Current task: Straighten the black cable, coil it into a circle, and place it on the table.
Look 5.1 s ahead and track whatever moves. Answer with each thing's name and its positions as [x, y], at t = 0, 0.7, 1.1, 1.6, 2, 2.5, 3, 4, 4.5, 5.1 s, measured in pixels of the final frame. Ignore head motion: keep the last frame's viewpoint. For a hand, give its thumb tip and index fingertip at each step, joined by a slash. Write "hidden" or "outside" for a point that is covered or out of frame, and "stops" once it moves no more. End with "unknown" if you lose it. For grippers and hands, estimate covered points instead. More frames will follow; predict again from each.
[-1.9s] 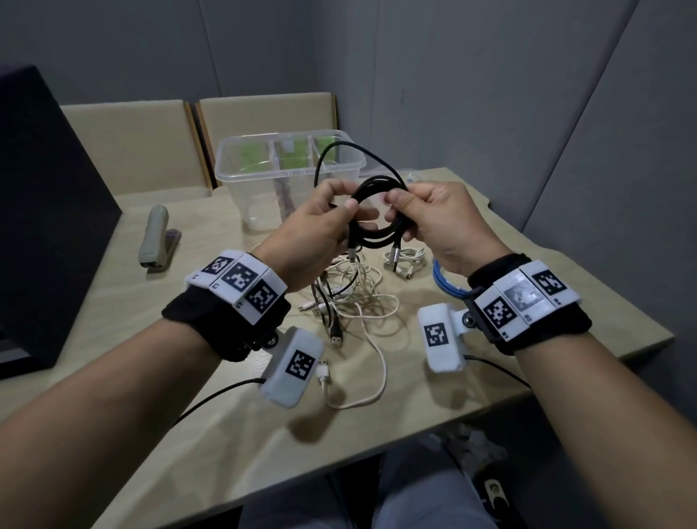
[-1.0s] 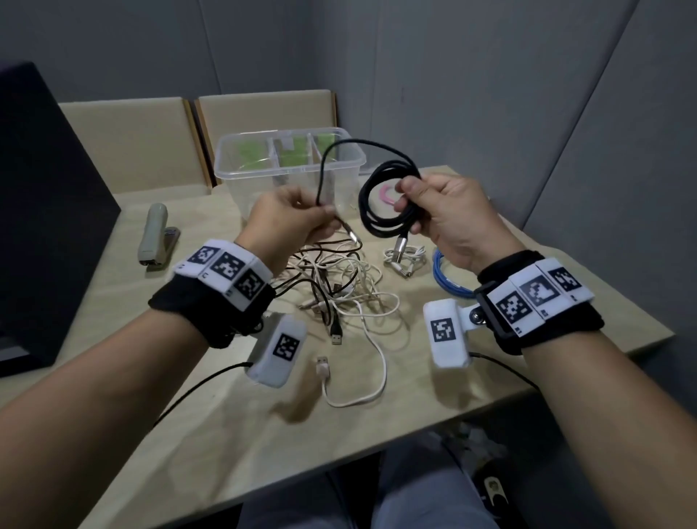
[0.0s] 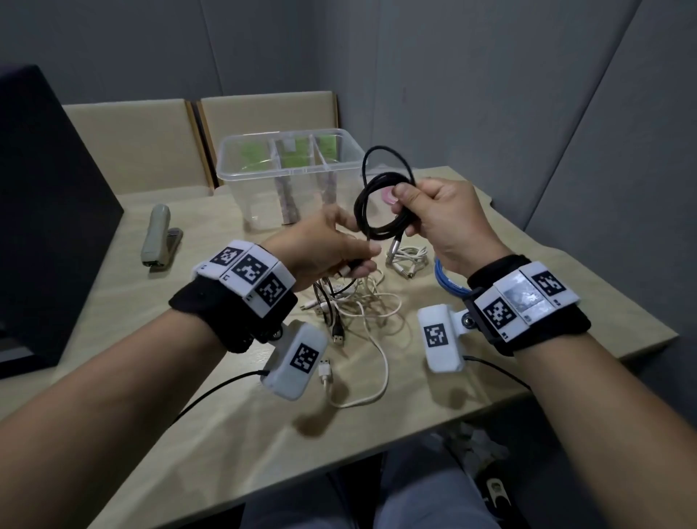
black cable: [384, 204] [403, 190] [381, 201] [380, 207] [378, 200] [379, 197] [386, 202] [369, 205] [370, 201] [365, 201]
left hand: [375, 252]/[362, 231] [339, 256]/[331, 257] [317, 187]/[314, 197] [329, 190]/[341, 194] [374, 204]/[377, 212] [383, 211]/[383, 213] [381, 286]/[369, 277] [370, 224]/[359, 210] [348, 182]/[356, 204] [345, 178]/[353, 198]
right hand: [396, 187]/[389, 200] [419, 169]/[412, 166] [396, 186]/[386, 192] [392, 190]/[382, 197] [391, 186]/[382, 190] [393, 184]/[385, 188] [399, 182]/[390, 184] [383, 192]/[378, 197] [378, 195]/[376, 181] [377, 201]/[375, 186]

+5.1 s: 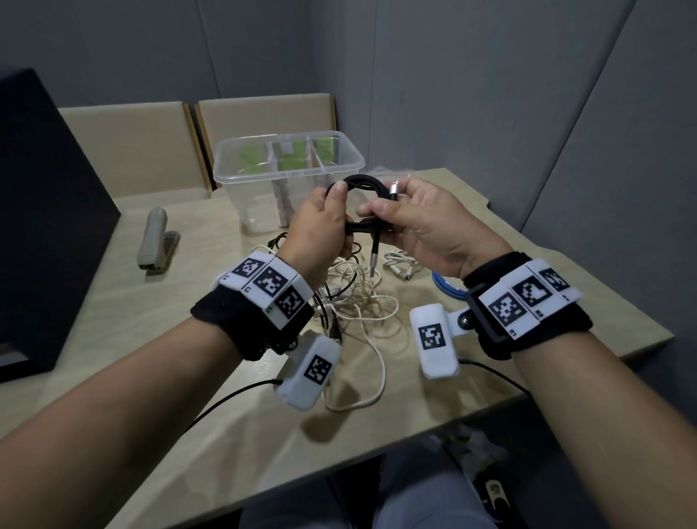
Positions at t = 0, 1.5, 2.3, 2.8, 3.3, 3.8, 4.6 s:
black cable: [362, 204] [367, 246] [364, 247] [366, 257] [363, 261] [365, 254] [374, 257]
left hand: [341, 181]/[349, 201] [355, 211]/[367, 220] [326, 197]/[331, 189] [344, 241]/[353, 238] [355, 237]/[358, 236] [360, 229]/[359, 225] [367, 226]/[375, 213]
right hand: [373, 203]/[371, 188] [377, 217]/[375, 207] [375, 229]/[376, 233] [379, 233]/[379, 232] [370, 235]/[370, 234] [373, 230]/[374, 225] [378, 233]/[384, 232]

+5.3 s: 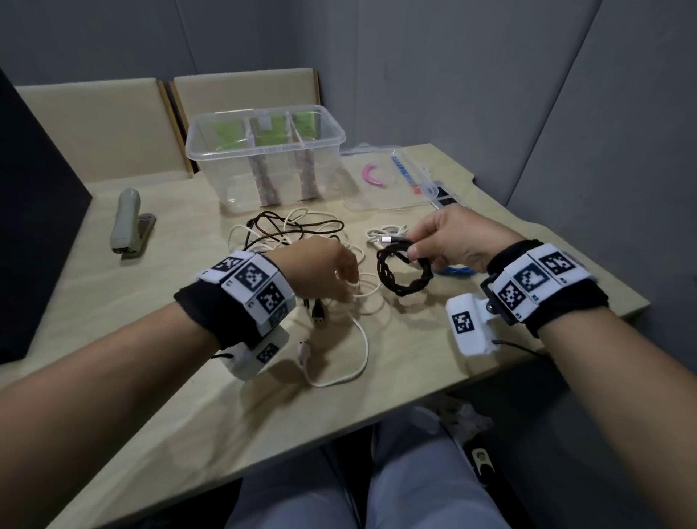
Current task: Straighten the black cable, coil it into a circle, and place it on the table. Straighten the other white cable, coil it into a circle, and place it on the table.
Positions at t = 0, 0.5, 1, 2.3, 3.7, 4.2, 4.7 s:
black cable: [403, 267] [409, 283] [378, 268] stops
white cable: hidden [337, 248] [297, 177] [331, 170] [321, 120] [342, 202] [350, 201]
tangle of black and white cables: [305, 242] [317, 267] [278, 241] [254, 280] stops
left hand: [353, 295]/[357, 283] [343, 241]/[334, 249] [277, 124]/[295, 133] [303, 203]/[306, 216] [263, 73]/[270, 100] [291, 248]/[292, 260] [313, 213]/[311, 228]
right hand: [409, 254]/[402, 246] [419, 267]/[420, 263] [322, 231]/[322, 201] [338, 126]/[324, 109] [341, 196]/[335, 207] [341, 175]/[332, 187] [356, 188]/[344, 199]

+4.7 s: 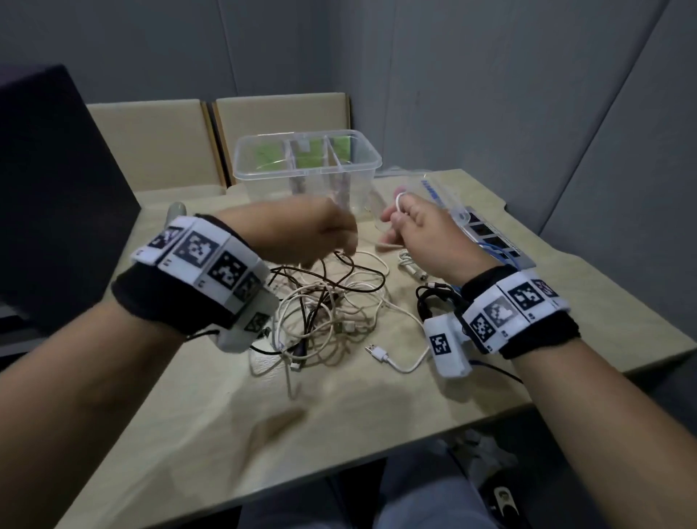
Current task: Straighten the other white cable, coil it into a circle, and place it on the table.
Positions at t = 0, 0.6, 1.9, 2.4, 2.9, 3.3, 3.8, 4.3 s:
white cable: [390, 227] [402, 217] [385, 239] [373, 209] [416, 201] [352, 214] [385, 198] [384, 214]
left hand: [355, 237]/[353, 251] [367, 265]/[375, 258] [337, 275]/[334, 278] [319, 250]/[315, 255] [351, 265]/[348, 268] [343, 200]/[338, 204] [328, 291]/[329, 285] [360, 198]/[365, 189]
right hand: [396, 213]/[383, 223] [412, 164]/[401, 183] [390, 197]/[380, 213] [388, 182]/[388, 216] [440, 151]/[422, 164] [358, 207]/[357, 236] [412, 163]/[407, 188] [408, 169]/[403, 207]

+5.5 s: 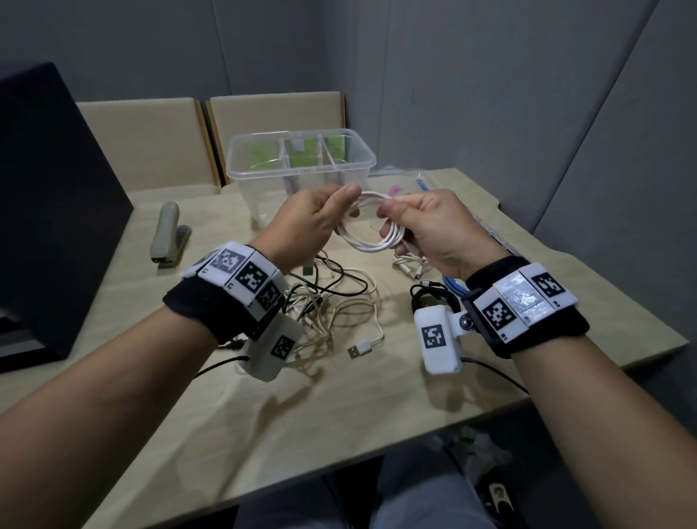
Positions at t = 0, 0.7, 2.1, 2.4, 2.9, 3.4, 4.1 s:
white cable: [370, 221] [374, 213] [380, 208] [385, 207] [376, 208] [383, 198] [365, 203]
left hand: [357, 186]/[356, 219] [337, 221]/[339, 225] [368, 251]/[367, 228] [353, 246]/[352, 241] [324, 213]/[321, 211] [360, 212]/[370, 207] [348, 184]/[356, 198]
right hand: [383, 205]/[376, 215] [391, 195]/[384, 206] [395, 194]/[384, 199] [401, 192]/[388, 187] [396, 202]/[388, 199] [397, 191]/[392, 191] [379, 208]/[373, 204]

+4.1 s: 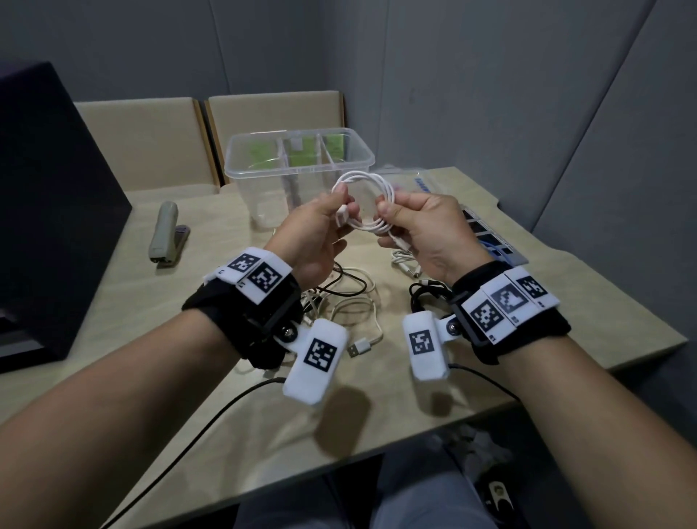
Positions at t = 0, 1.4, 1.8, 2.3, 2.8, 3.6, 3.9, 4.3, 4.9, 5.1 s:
white cable: [364, 202] [356, 201] [345, 202] [371, 226] [377, 201] [366, 199] [370, 198] [374, 186] [371, 221] [365, 238]
left hand: [347, 183]/[355, 197] [332, 194]/[342, 188] [318, 194]/[331, 185] [349, 225]/[358, 217] [353, 198]/[357, 191] [342, 196]/[344, 188] [350, 202]/[349, 195] [360, 204]/[348, 195] [373, 198]/[374, 196] [369, 206]/[374, 217]
right hand: [378, 206]/[372, 203] [382, 238]/[377, 235] [398, 236]/[395, 236] [381, 216]/[389, 216] [395, 206]/[399, 196] [376, 240]/[371, 231] [381, 223]/[379, 220] [387, 211]/[384, 204] [388, 212]/[389, 211] [378, 215]/[374, 216]

